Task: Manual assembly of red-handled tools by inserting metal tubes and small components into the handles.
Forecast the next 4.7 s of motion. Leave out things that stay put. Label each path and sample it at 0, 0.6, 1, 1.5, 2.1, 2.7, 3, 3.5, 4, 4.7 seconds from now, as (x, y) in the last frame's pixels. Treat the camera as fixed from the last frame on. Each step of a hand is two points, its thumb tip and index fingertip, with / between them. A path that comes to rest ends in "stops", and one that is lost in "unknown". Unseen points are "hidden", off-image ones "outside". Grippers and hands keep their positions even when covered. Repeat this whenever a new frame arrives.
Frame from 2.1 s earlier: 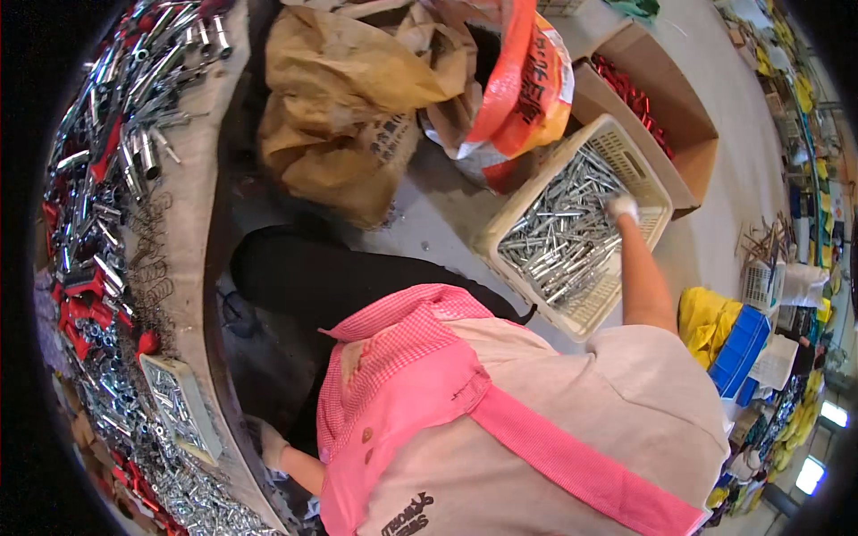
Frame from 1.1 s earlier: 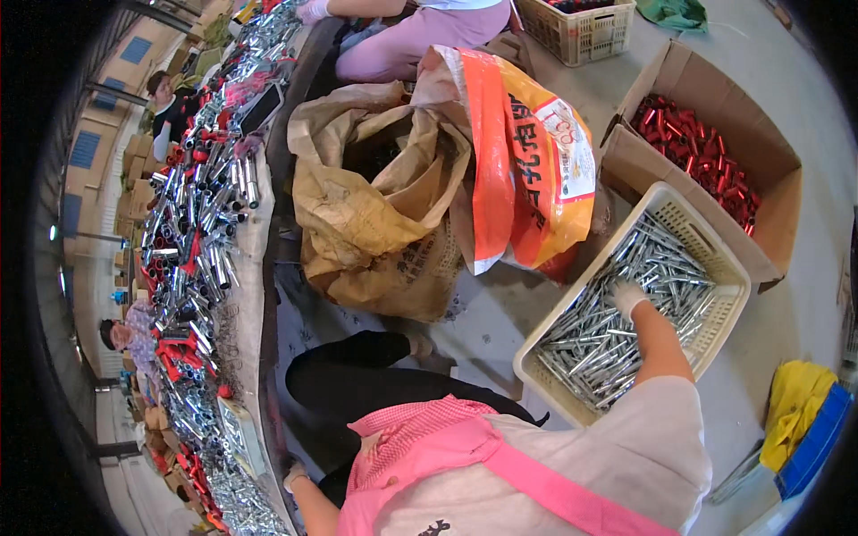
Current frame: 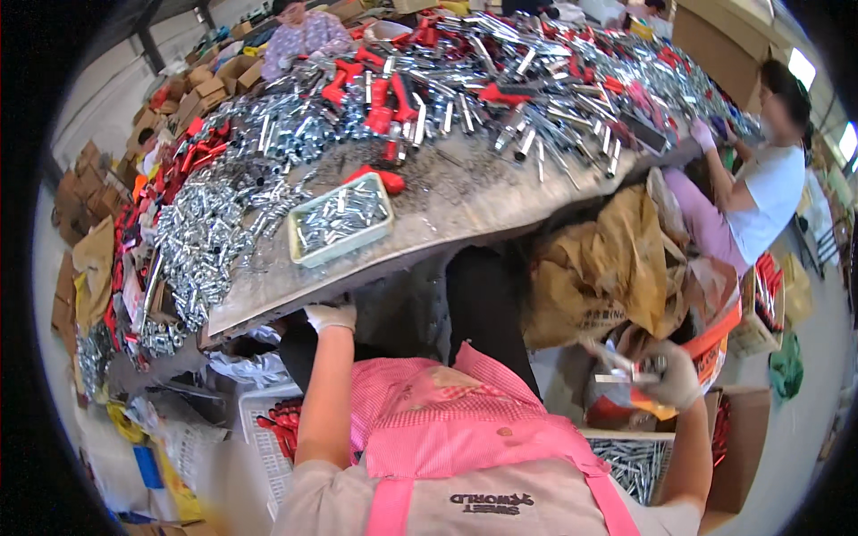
bunch of steel rods: (617, 362) (422, 148) (458, 153) stops
stepped steel rod: (625, 379) (563, 206) (509, 111) (506, 162) (469, 179) (376, 245) (336, 269) (334, 277) (342, 267) (364, 297)
short steel tube: hidden hidden hidden (439, 140) (409, 181) (345, 265) (314, 279) (319, 279) (310, 271) (327, 270)
left hand: (330, 286)/(324, 268) (337, 220)/(342, 213) (391, 138)/(397, 133) (449, 141)/(449, 142) (381, 178)/(401, 175) (320, 261)/(331, 250) (287, 271)/(300, 258) (291, 269)/(307, 253) (275, 266)/(290, 254) (330, 269)/(341, 263)
right hand: (636, 389)/(644, 363) (445, 143)/(455, 134) (492, 119)/(491, 121) (497, 172)/(505, 153) (483, 176)/(489, 166) (392, 244)/(387, 228) (362, 268)/(345, 254) (351, 290)/(339, 267) (377, 275)/(369, 263) (398, 296)/(400, 310)

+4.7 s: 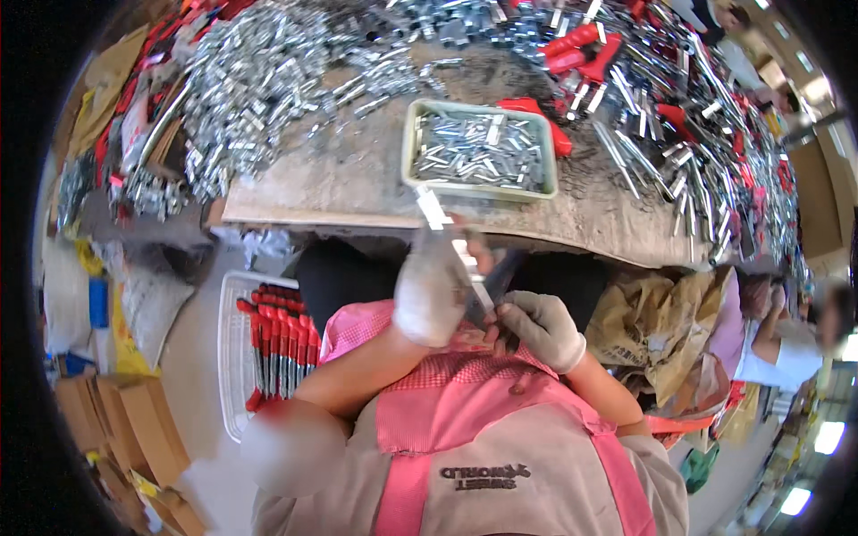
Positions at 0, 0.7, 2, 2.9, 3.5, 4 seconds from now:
stepped steel rod: (475, 279) (503, 249) (476, 220) (487, 274) (433, 217) (457, 218)
short steel tube: (440, 225) (477, 307) (445, 277) (431, 325) (399, 304) hidden
slotted steel tube: hidden hidden (623, 107) (484, 282) (422, 247) (445, 240)
small steel pin: hidden hidden hidden hidden (491, 161) (455, 237)
left hand: (446, 227)/(462, 223) (485, 265)/(517, 273) (450, 252)/(453, 235) (467, 266)/(500, 275) (401, 246)/(423, 253) (424, 251)/(439, 234)
right hand: (513, 293)/(502, 304) (614, 186)/(611, 164) (634, 95)/(635, 79) (506, 227)/(484, 250) (499, 164)/(501, 154) (467, 239)/(466, 230)

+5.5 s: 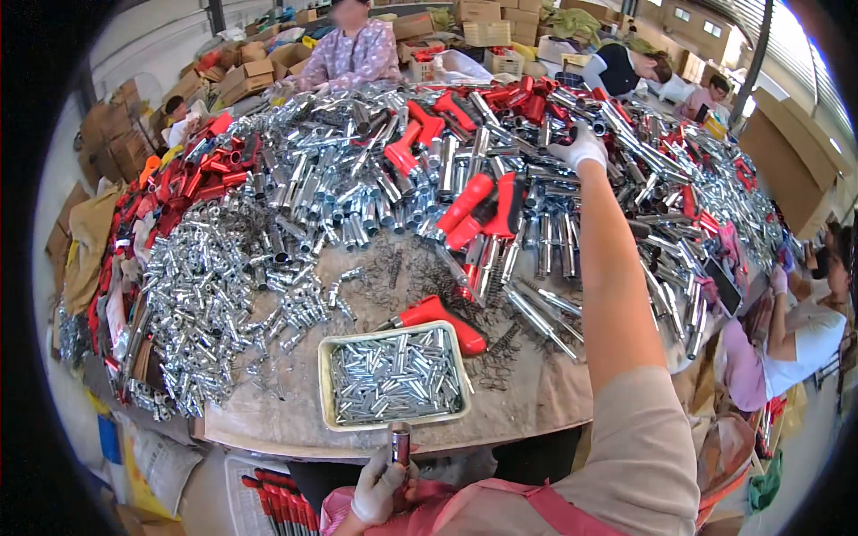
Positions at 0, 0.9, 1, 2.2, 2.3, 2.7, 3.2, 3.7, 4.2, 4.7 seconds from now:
red metallic sleeve with lettering: (568, 135) (502, 377) (498, 387) (414, 465) (417, 463) (432, 465) (407, 457) (404, 464) (386, 475) (406, 507)
dark coil spring: hidden hidden hidden hidden (520, 326) (452, 459) (416, 422) (413, 426) (395, 439) hidden
red pistol-grip handle: (446, 320) (446, 320) (446, 320) (446, 320) (446, 320) (446, 320) (442, 304) (449, 300) (480, 265) (464, 484)
left hand: (400, 465)/(411, 448) (412, 480)/(414, 462) (412, 482)/(414, 462) (431, 490)/(418, 461) (432, 490)/(418, 458) (446, 491)/(429, 444) (425, 478)/(411, 456) (419, 482)/(405, 459) (405, 492)/(388, 464) (411, 525)/(406, 503)
right hand: (553, 151)/(576, 124) (517, 393)/(507, 354) (514, 405)/(501, 365) (521, 316)/(520, 300) (520, 335)/(516, 319) (457, 464)/(452, 456) (465, 323)/(459, 289) (470, 317)/(453, 288) (484, 299)/(488, 267) (477, 512)/(464, 479)

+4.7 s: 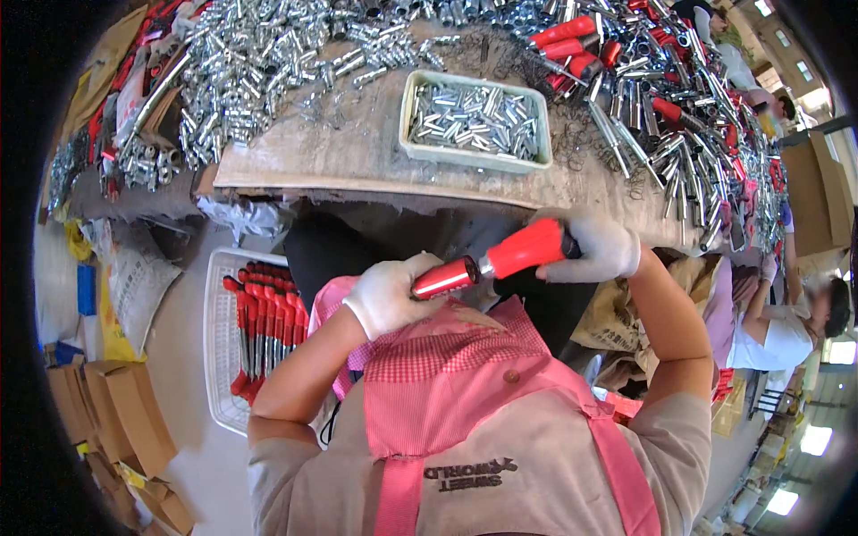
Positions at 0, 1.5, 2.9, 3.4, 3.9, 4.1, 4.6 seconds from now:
short steel tube: hidden (385, 344) (369, 272) (268, 142) (254, 149) (234, 144) (345, 153)
slotted steel tube: hidden hidden hidden (355, 204) (319, 181) (328, 191) (348, 214)
red metallic sleeve with lettering: (444, 279) (455, 298) (484, 288) (417, 232) (369, 200) (348, 198) (351, 257)
red pistol-grip handle: (531, 247) (520, 283) (554, 316) (485, 299) (438, 236) (425, 248) (357, 297)
left hand: (444, 304)/(443, 275) (458, 334)/(457, 319) (456, 296)/(461, 275) (304, 134)/(328, 116) (284, 126)/(308, 121) (264, 139)/(290, 128) (331, 186)/(361, 167)
right hand: (542, 280)/(531, 242) (525, 300)/(519, 265) (537, 294)/(526, 318) (478, 286)/(437, 267) (415, 263)/(415, 210) (414, 261)/(386, 229) (449, 70)/(456, 64)

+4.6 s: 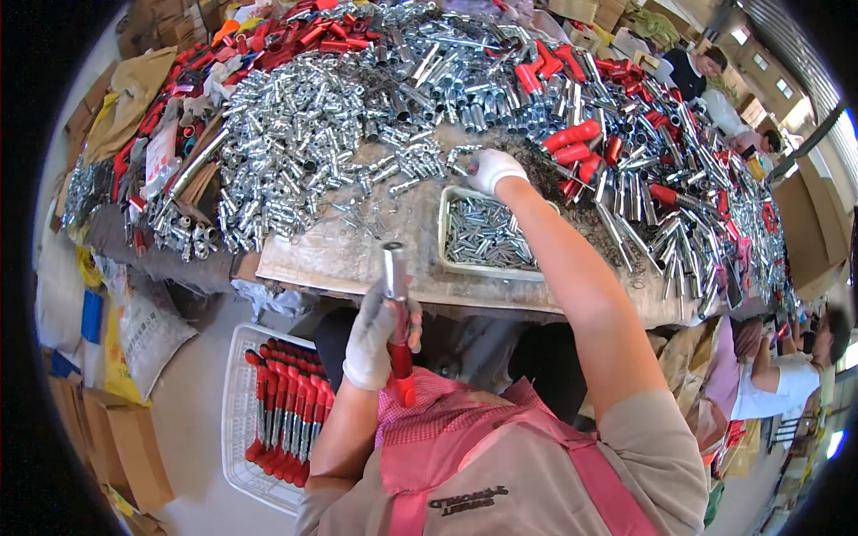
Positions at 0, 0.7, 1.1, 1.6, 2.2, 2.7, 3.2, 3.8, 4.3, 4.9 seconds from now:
short steel tube: (394, 268) (473, 305) (473, 302) (461, 294) (457, 302) (471, 291) (474, 305) (357, 257) (353, 255) (359, 291)
slotted steel tube: (398, 322) (446, 332) hidden hidden hidden hidden hidden hidden hidden hidden
red metallic sleeve with lettering: (401, 359) (433, 353) (449, 350) (452, 339) (454, 332) (457, 332) (413, 321) (358, 304) (355, 297) hidden
red pistol-grip handle: (405, 391) (373, 338) (438, 371) hidden hidden (448, 358) (375, 354) (360, 341) (356, 328) hidden
red pistol-grip handle: (572, 135) (572, 135) (572, 135) (552, 142) (524, 160) stops
steel nozzle fitting: (464, 163) (507, 279) (488, 276) (467, 267) (460, 279) (482, 265) (502, 277) (358, 221) (352, 227) (362, 273)
left hand: (386, 300)/(405, 278) (463, 325)/(467, 313) (471, 314)/(476, 307) (458, 303)/(468, 299) (453, 306)/(464, 305) (467, 300)/(479, 297) (467, 325)/(470, 309) (353, 277)/(374, 262) (345, 276)/(370, 260) (348, 300)/(376, 282)
right hand: (472, 175)/(476, 168) (528, 285)/(520, 270) (598, 171)/(598, 164) (555, 136)/(558, 131) (529, 173)/(526, 147) (616, 189)/(612, 175) (509, 280)/(500, 266) (401, 186)/(391, 170) (359, 112)/(359, 87) (366, 63)/(366, 45)

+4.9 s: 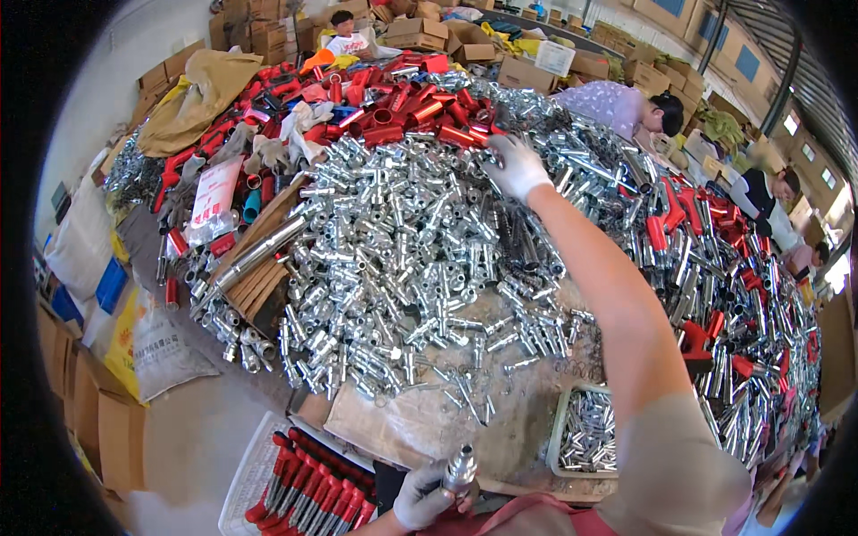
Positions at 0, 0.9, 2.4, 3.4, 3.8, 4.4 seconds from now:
steel nozzle fitting: (463, 464) (480, 479) hidden hidden hidden hidden
chrome outer sleeve: hidden (467, 167) outside outside outside outside
left hand: (446, 496)/(474, 471) (454, 503)/(479, 483) outside/(574, 531) outside/(565, 533) stops
right hand: (488, 171)/(489, 145) (466, 175)/(458, 159) outside/(621, 532) outside/(620, 505) outside/(627, 513) outside/(623, 506)

